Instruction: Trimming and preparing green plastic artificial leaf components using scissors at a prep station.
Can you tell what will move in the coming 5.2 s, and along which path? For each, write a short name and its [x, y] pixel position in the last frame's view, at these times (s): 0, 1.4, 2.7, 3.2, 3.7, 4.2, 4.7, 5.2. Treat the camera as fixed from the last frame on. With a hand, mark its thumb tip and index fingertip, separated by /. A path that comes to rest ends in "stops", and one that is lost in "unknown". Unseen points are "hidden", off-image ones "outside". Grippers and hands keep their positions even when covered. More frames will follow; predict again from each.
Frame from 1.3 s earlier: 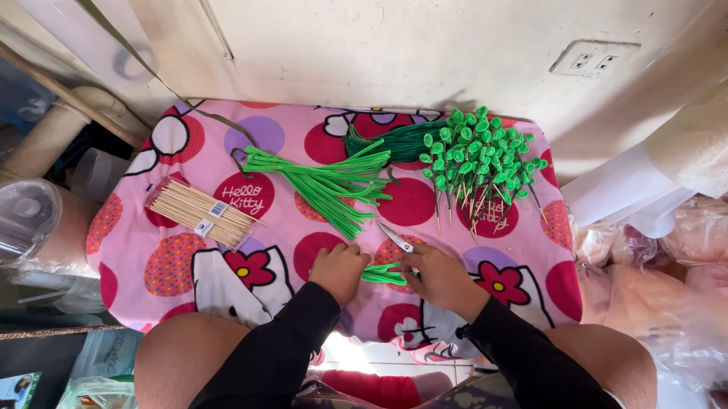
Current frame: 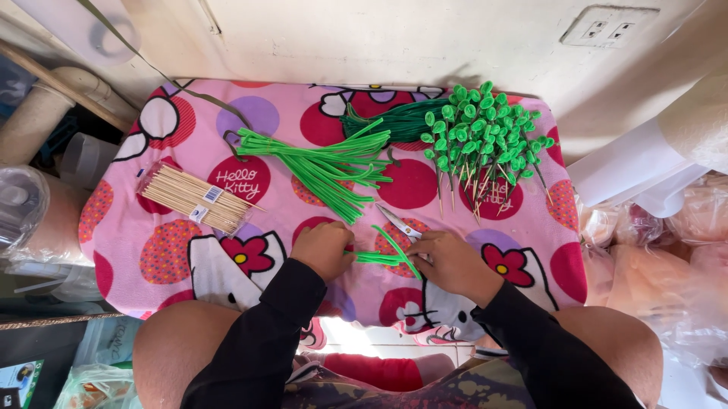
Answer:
short green pipe cleaner: [399, 250] [396, 285] [411, 277] [408, 242] [402, 231] [406, 243] [403, 245] [398, 244]
left hand: [350, 257]/[351, 249] [405, 256]/[411, 277] [408, 265]/[408, 260] [395, 234]/[400, 236] [390, 226]/[394, 225] [398, 240]/[398, 237] [394, 244]/[396, 240] [389, 242]/[392, 240]
right hand: [414, 261]/[406, 257] [416, 235]/[402, 227] [413, 251]/[414, 251] [417, 239]/[414, 241] [407, 232]/[408, 233] [411, 244]/[411, 246] [409, 247]/[408, 249] [405, 247]/[401, 247]

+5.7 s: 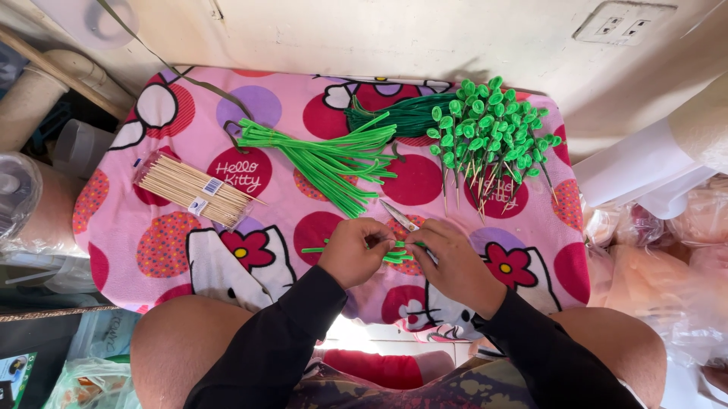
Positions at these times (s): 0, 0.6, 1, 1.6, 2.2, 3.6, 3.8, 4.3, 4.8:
short green pipe cleaner: [400, 243] [395, 246] [394, 246] [394, 246] [412, 233] [399, 263] [418, 276] [419, 252] [426, 231]
left hand: [392, 244]/[395, 242] [385, 248]/[390, 245] [384, 248]/[388, 245] [386, 251]/[389, 250] [393, 254]/[395, 251] [400, 248]/[401, 247] [405, 253]/[407, 247] [397, 254]/[396, 252] [404, 244]/[402, 232]
right hand: [409, 246]/[403, 243] [405, 247]/[402, 242] [401, 247]/[400, 243] [401, 251]/[398, 247] [406, 245]/[402, 241] [407, 250]/[402, 254] [413, 254]/[407, 258] [405, 253]/[402, 250] [419, 242]/[418, 245]

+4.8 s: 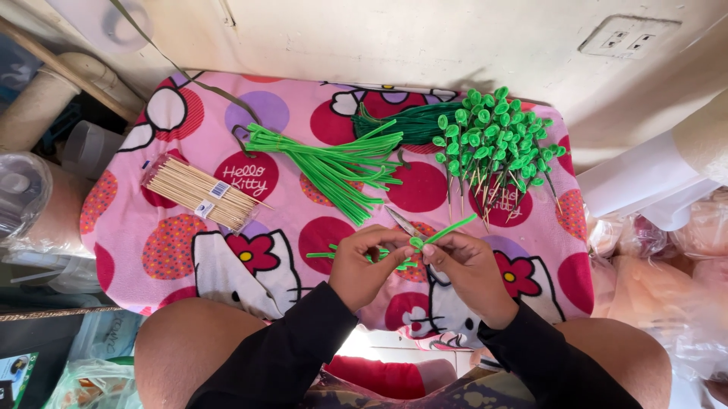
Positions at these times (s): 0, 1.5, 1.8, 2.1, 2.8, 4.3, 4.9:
short green pipe cleaner: [432, 239] [428, 247] [423, 261] [430, 249] [431, 246] [423, 251] [419, 251]
left hand: [411, 251]/[409, 239] [416, 269]/[419, 269] [404, 284]/[410, 285] [409, 269]/[414, 269] [421, 256]/[418, 240] [416, 253]/[415, 251] [410, 260]/[409, 242]
right hand: [426, 249]/[424, 252] [418, 261]/[415, 265] [419, 278]/[418, 280] [421, 261]/[416, 260] [427, 254]/[421, 254] [419, 253]/[417, 250] [426, 250]/[424, 254]

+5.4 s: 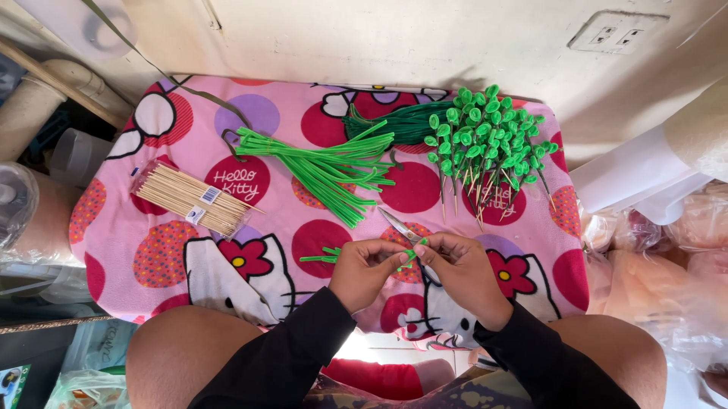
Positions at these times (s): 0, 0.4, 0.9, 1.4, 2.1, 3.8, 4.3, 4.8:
short green pipe cleaner: [413, 252] [414, 272] [409, 268] [408, 265] [405, 261] [427, 222] stops
left hand: [407, 255]/[407, 248] [410, 278]/[413, 273] [407, 271]/[410, 269] [401, 263]/[402, 260] [400, 263]/[402, 261] [433, 255]/[462, 227] outside [426, 255]/[418, 239]
right hand: [414, 248]/[413, 253] [418, 262]/[412, 265] [418, 271]/[408, 264] [411, 261]/[410, 271] [410, 259]/[407, 271] [443, 229]/[439, 222] [411, 253]/[411, 252] [410, 249]/[402, 245]

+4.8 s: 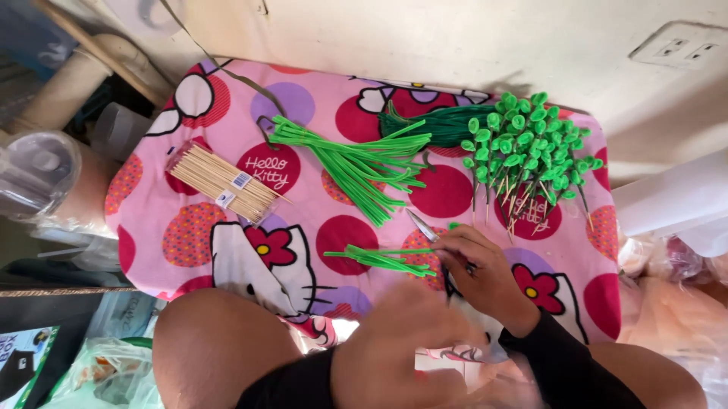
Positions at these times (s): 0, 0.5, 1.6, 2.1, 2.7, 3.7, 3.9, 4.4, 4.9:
short green pipe cleaner: [404, 252] [434, 264] [434, 258] [432, 246] [442, 289] [440, 249] [445, 254] [444, 264] [441, 254]
left hand: [466, 262]/[458, 245] [432, 265]/[437, 258] [422, 251]/[426, 247] [423, 243]/[424, 240] [433, 289]/[434, 286] [419, 240]/[420, 235] [409, 234]/[413, 237] [426, 260]/[422, 273] [436, 253]/[434, 265]
right hand: [442, 253]/[434, 248] [444, 260]/[443, 246] [440, 252]/[439, 251] [436, 247]/[434, 243] [441, 268]/[441, 269] [440, 249]/[438, 251] [444, 255]/[444, 259] [437, 265]/[437, 265] [443, 258]/[440, 256]

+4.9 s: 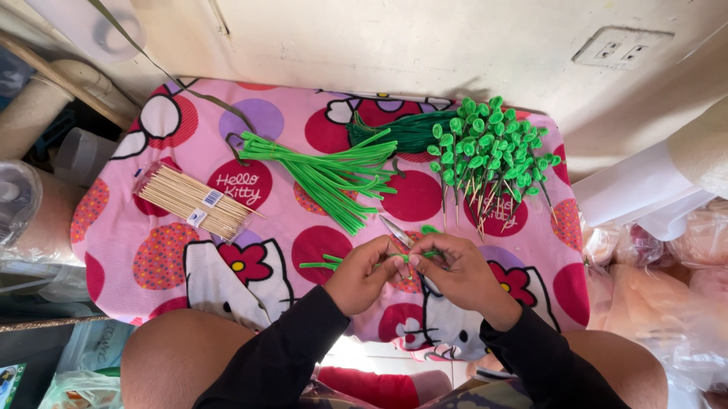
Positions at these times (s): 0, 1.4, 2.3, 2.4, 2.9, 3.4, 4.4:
short green pipe cleaner: [407, 258] [421, 252] [403, 262] [402, 261] [418, 247] [420, 288] [429, 249]
left hand: [404, 258]/[403, 269] [390, 241]/[384, 264] [393, 261]/[398, 260] [393, 261]/[397, 260] [397, 264]/[402, 265] [407, 267]/[412, 266] [407, 258]/[407, 254]
right hand: [411, 262]/[408, 260] [423, 253]/[419, 256] [411, 261]/[408, 261] [411, 261]/[408, 264] [416, 259]/[412, 262] [416, 267]/[406, 274] [413, 266]/[411, 266]

